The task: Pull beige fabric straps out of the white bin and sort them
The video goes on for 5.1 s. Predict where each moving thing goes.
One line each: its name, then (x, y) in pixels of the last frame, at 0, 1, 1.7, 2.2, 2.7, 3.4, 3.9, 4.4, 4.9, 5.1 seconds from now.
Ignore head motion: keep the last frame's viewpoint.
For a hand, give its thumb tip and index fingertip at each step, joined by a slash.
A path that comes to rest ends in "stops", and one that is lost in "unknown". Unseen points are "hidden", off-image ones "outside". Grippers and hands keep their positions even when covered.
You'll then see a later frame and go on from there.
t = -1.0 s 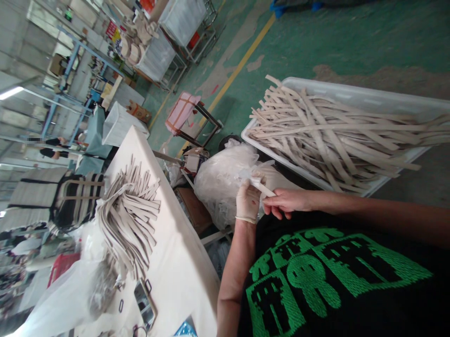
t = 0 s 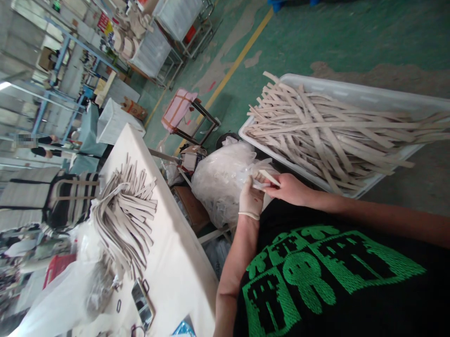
beige fabric strap: (269, 178) (273, 187) (271, 183) (263, 179) (263, 179) (260, 176) (259, 185) (261, 188) stops
left hand: (251, 173)/(261, 174) (251, 171)/(254, 177) (251, 172)/(255, 180) (263, 174)/(266, 181) (256, 171)/(258, 173) (261, 177)/(262, 179) (252, 174)/(252, 173) (254, 177)/(253, 177) (266, 182)/(267, 183) (262, 179)/(262, 179)
right hand: (260, 190)/(269, 192) (264, 198)/(273, 207) (262, 196)/(271, 207) (258, 194)/(265, 205) (268, 192)/(273, 201) (264, 192)/(272, 205) (263, 195)/(270, 206) (263, 197)/(269, 211) (264, 195)/(271, 211) (264, 199)/(273, 211)

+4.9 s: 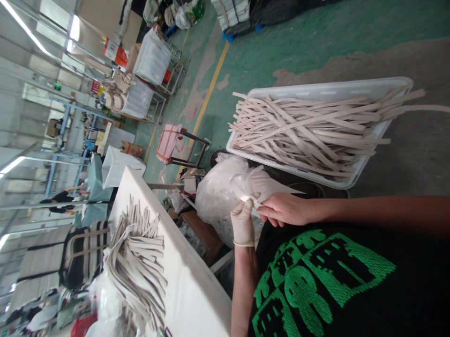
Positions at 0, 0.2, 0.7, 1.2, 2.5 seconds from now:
beige fabric strap: (253, 201) (252, 203) (266, 220) (278, 188) (246, 194)
left hand: (250, 198)/(254, 197) (245, 196)/(248, 195) (255, 204)/(259, 202) (235, 186)/(256, 180) (237, 197)/(256, 194)
right hand: (252, 210)/(265, 223) (253, 214)/(268, 222) (252, 191)/(240, 184) (267, 202)/(277, 213) (247, 208)/(260, 213)

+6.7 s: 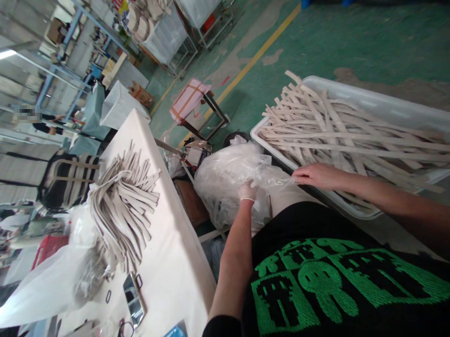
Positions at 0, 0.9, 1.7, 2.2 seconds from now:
left hand: (255, 189)/(251, 180) (242, 185)/(244, 182) (231, 199)/(236, 184) (257, 214)/(248, 208)
right hand: (294, 178)/(297, 182) (273, 192)/(271, 196) (247, 207)/(256, 212) (243, 197)/(239, 203)

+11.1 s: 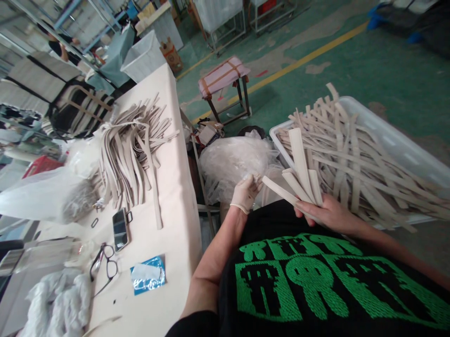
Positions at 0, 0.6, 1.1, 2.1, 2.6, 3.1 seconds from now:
bunch of beige fabric straps: (302, 183) (297, 187) (292, 184) (316, 179) (339, 171) (329, 177)
left hand: (254, 172)/(255, 175) (250, 169)/(254, 177) (255, 171)/(258, 179) (303, 170)/(299, 173) (324, 166)/(315, 166) (315, 164)/(306, 163)
right hand: (292, 201)/(299, 215) (288, 208)/(297, 218) (285, 203)/(294, 215) (312, 190)/(315, 203) (328, 187)/(324, 199) (322, 190)/(317, 197)

